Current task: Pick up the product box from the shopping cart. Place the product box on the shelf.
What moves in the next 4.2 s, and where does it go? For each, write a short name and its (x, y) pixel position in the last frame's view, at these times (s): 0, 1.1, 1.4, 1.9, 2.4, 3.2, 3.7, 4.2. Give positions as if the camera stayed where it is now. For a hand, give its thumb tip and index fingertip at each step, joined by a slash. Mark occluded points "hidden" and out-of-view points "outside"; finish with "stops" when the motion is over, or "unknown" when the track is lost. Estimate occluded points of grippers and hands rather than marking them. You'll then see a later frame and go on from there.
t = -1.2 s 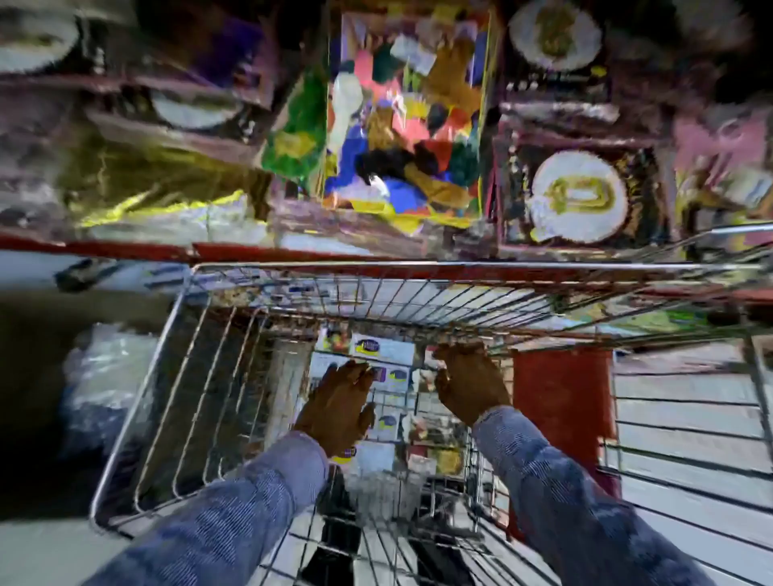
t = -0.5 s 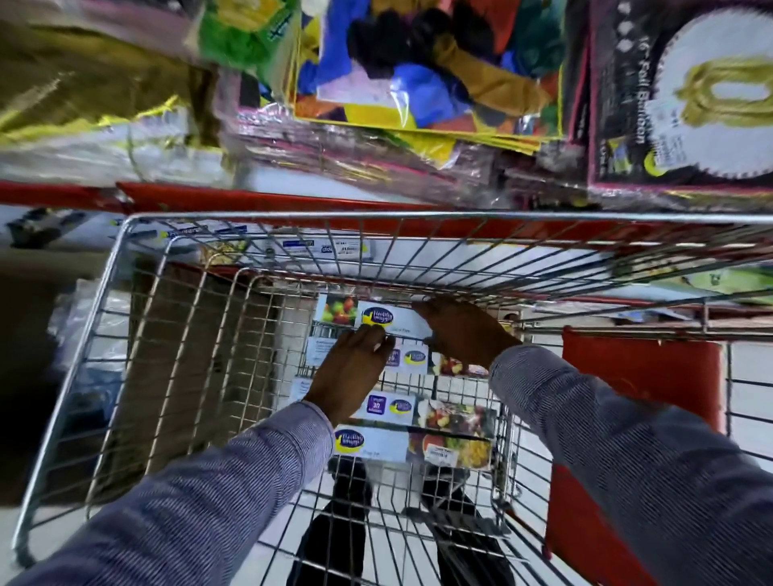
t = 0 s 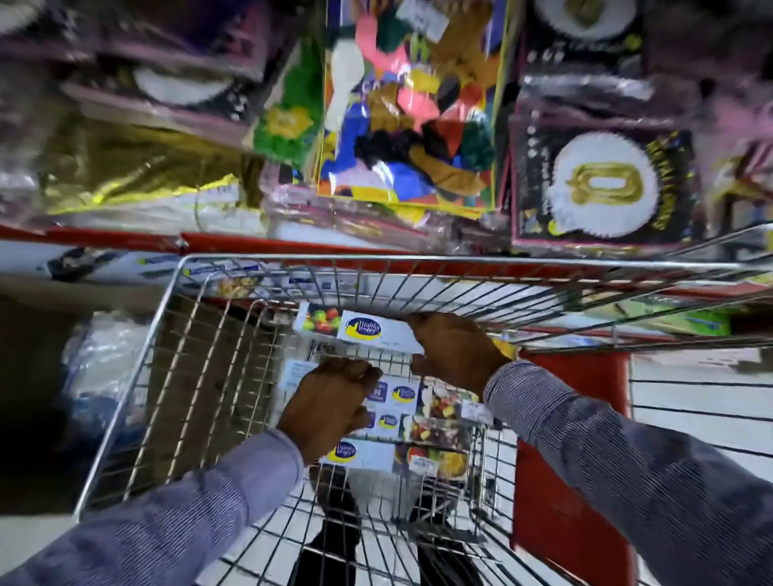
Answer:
light blue food wrap box: (405, 335) hidden hidden outside hidden hidden hidden hidden
light blue food wrap box: (386, 393) hidden hidden hidden outside outside outside hidden

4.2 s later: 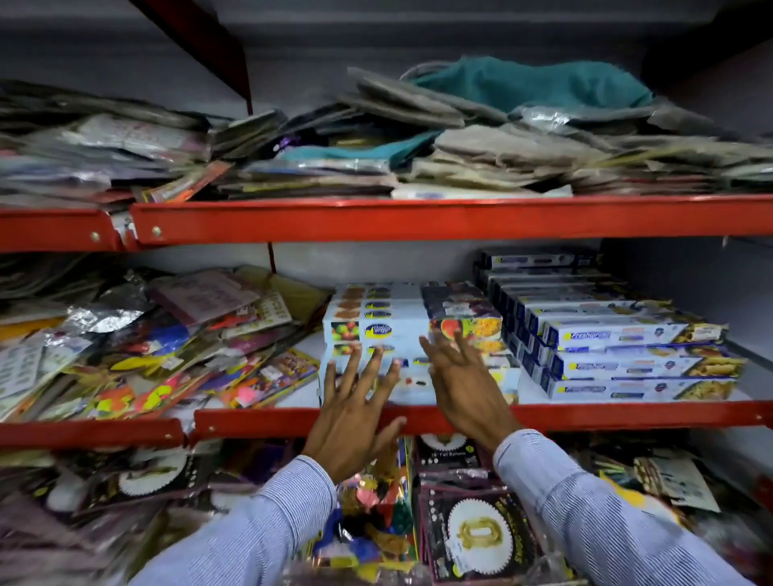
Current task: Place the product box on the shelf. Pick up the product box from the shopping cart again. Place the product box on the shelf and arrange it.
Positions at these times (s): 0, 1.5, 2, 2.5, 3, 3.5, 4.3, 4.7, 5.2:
light blue food wrap box: hidden outside outside (352, 498) (399, 337) (411, 337) (416, 329) stops
light blue food wrap box: hidden outside outside outside (396, 441) (395, 403) (404, 353) (418, 353) (417, 352)
left hand: (406, 415)/(396, 361) outside outside outside (381, 465)/(394, 419) (387, 421)/(400, 376) (404, 364)/(402, 332) (405, 364)/(407, 335) (406, 360)/(409, 336)
right hand: (436, 368)/(426, 335) outside outside (364, 544)/(366, 486) (410, 356)/(416, 335) (419, 343)/(416, 322) (431, 317)/(431, 331) (433, 324)/(433, 332) (437, 324)/(431, 323)

